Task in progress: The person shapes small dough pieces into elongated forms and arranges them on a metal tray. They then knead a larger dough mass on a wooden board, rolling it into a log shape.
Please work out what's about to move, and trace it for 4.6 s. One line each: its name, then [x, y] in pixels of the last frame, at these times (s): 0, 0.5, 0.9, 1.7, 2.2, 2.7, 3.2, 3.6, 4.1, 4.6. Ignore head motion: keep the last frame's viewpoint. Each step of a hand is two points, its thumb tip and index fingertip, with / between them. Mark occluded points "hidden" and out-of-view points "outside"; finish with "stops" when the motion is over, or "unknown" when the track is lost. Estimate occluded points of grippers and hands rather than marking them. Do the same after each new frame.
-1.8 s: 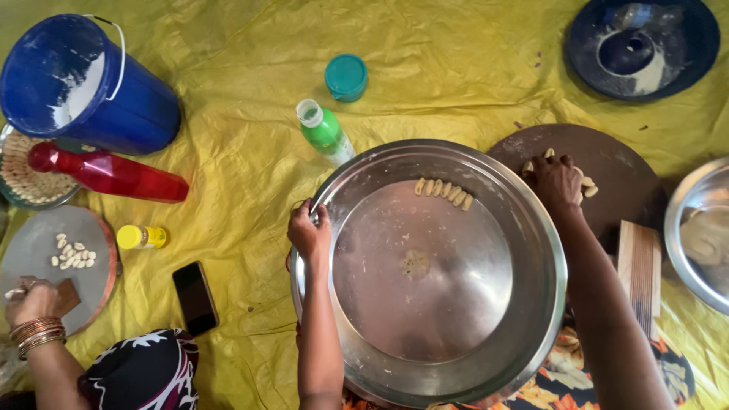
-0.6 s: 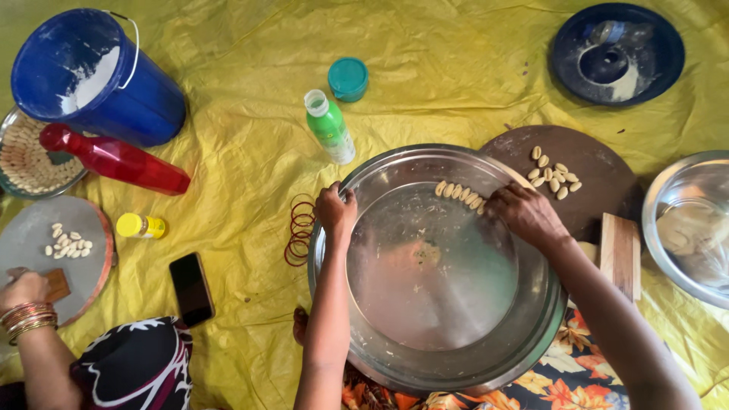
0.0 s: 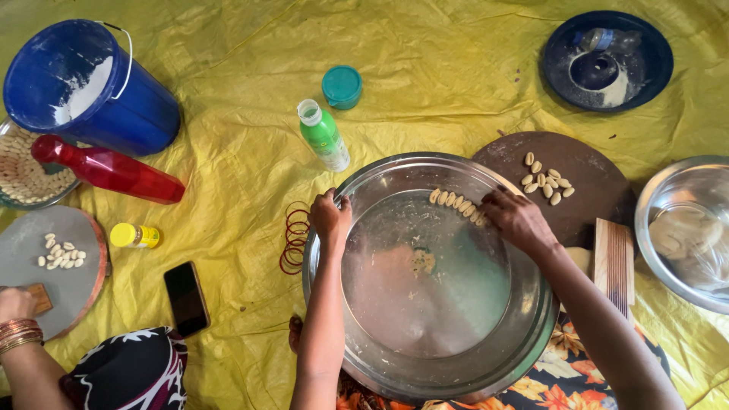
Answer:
large round steel tray: [431, 276] [426, 274] [426, 269] [434, 267] [433, 271] [432, 268] [432, 267] [434, 266] [438, 267] [441, 266]
small elongated dough piece: hidden hidden hidden hidden hidden hidden hidden [555, 171] [534, 170] [516, 202]
left hand: [345, 197]/[333, 190] [331, 207]/[317, 200] [331, 207]/[321, 202] [347, 192]/[332, 185] [350, 192]/[335, 185] [341, 195]/[326, 191] [341, 196]/[327, 193] [343, 193]/[327, 189] [355, 187]/[341, 180] [355, 188]/[340, 181]
right hand: [485, 216]/[479, 207] [547, 174]/[563, 155] [533, 162]/[536, 156] [501, 202]/[491, 194] [496, 205]/[496, 196] [557, 190]/[560, 176] [533, 180]/[545, 171] [550, 172]/[562, 177] [550, 166]/[528, 159] [511, 208]/[513, 189]

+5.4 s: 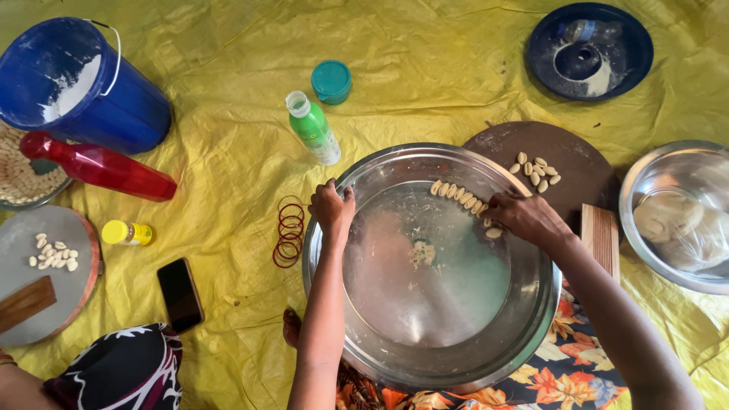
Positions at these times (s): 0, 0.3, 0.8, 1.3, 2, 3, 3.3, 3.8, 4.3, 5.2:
small elongated dough piece: [493, 232] [493, 232] [493, 232] [492, 231] [489, 218] stops
small elongated dough piece: hidden hidden hidden hidden hidden hidden hidden [542, 149] [490, 222] [494, 219]
right hand: [496, 217]/[482, 213] [498, 219]/[487, 216] [497, 216]/[486, 210] [492, 238]/[491, 220] [495, 224]/[493, 215] [545, 164]/[541, 154] [512, 182]/[509, 164] [539, 152]/[544, 144] [499, 223]/[497, 218] [531, 189]/[528, 185]

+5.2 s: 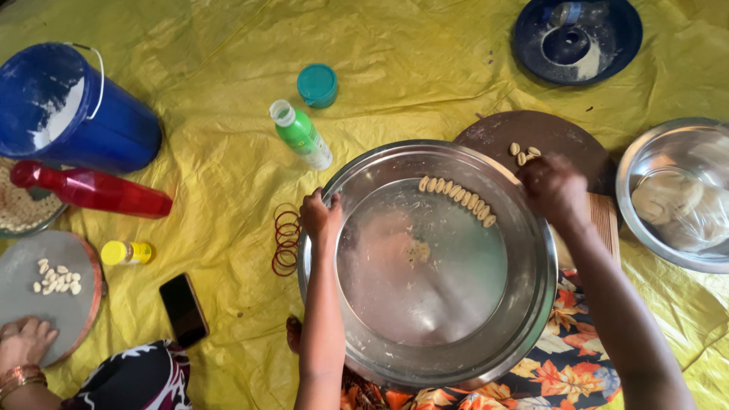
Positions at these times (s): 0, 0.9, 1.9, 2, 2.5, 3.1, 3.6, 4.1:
left hand: [337, 194]/[320, 189] [332, 200]/[315, 198] [352, 202]/[325, 184] [352, 202]/[325, 184] [352, 201]/[325, 183] [344, 199]/[325, 190] stops
right hand: [523, 183]/[521, 180] [509, 154]/[515, 151] [498, 225]/[495, 214] [498, 227]/[494, 218] [502, 223]/[492, 219] [548, 170]/[554, 155] [520, 160]/[528, 155] [545, 129]/[544, 125]

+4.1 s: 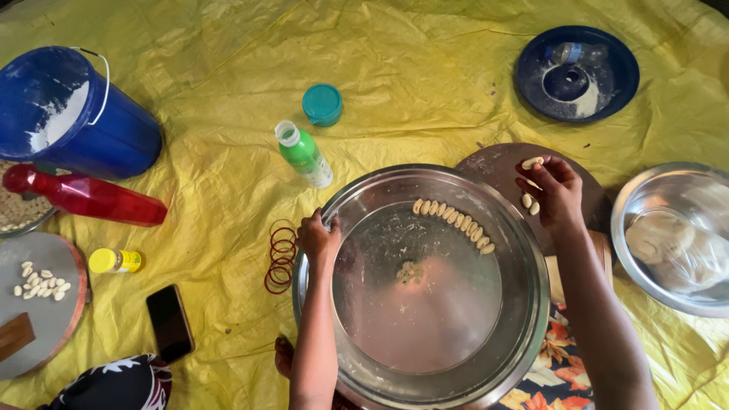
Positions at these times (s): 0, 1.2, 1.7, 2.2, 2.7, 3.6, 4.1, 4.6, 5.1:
small elongated dough piece: [532, 163] [485, 261] [484, 264] [491, 253] stops
small elongated dough piece: hidden hidden hidden hidden [527, 185] [492, 260] [492, 267] [495, 264] [498, 259]
right hand: [539, 168]/[538, 164] [492, 260]/[490, 254] [489, 268]/[487, 257] [533, 193]/[553, 168] [526, 191]/[536, 183] [497, 265]/[496, 255] [496, 267]/[497, 258] [492, 272]/[496, 255] [548, 210]/[547, 192]

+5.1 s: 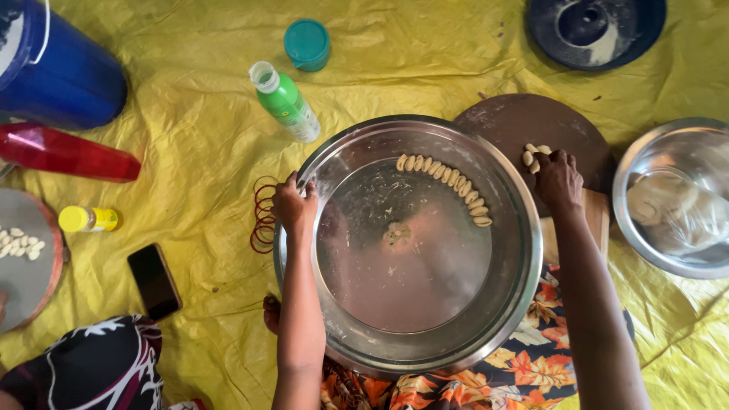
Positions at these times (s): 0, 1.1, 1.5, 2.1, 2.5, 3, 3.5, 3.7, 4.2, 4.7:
small elongated dough piece: hidden [547, 151] [480, 234] [478, 236] [477, 236] [482, 230] stops
small elongated dough piece: hidden [544, 178] [544, 178] [544, 178] [544, 178] [544, 178] [544, 178] [548, 174] [560, 164] [483, 236]
right hand: [537, 171]/[537, 152] [536, 159]/[558, 139] [477, 241]/[473, 223] [478, 245]/[476, 235] [478, 243]/[474, 230] [552, 169]/[563, 154] [550, 183]/[554, 174] [531, 182]/[537, 172] [548, 171]/[562, 159] [476, 249]/[479, 234]

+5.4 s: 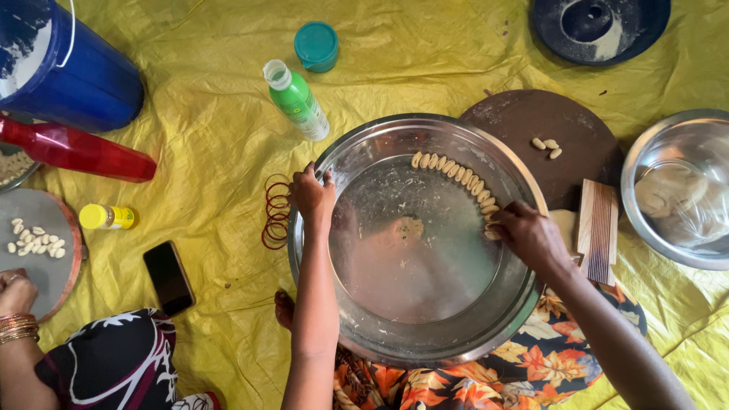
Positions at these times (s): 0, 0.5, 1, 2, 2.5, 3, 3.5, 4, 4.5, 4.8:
small elongated dough piece: hidden hidden [545, 140] [487, 241] stops
small elongated dough piece: hidden hidden hidden [545, 146] [545, 146] [545, 146] [545, 146] [548, 145] [552, 144] [556, 183]
right hand: [496, 226]/[495, 215] [551, 153]/[543, 128] [539, 155]/[544, 144] [486, 246]/[483, 235] [488, 238]/[477, 228] [483, 255]/[472, 226] [519, 199]/[518, 185] [538, 153]/[537, 139] [548, 152]/[555, 139] [562, 189]/[556, 174]

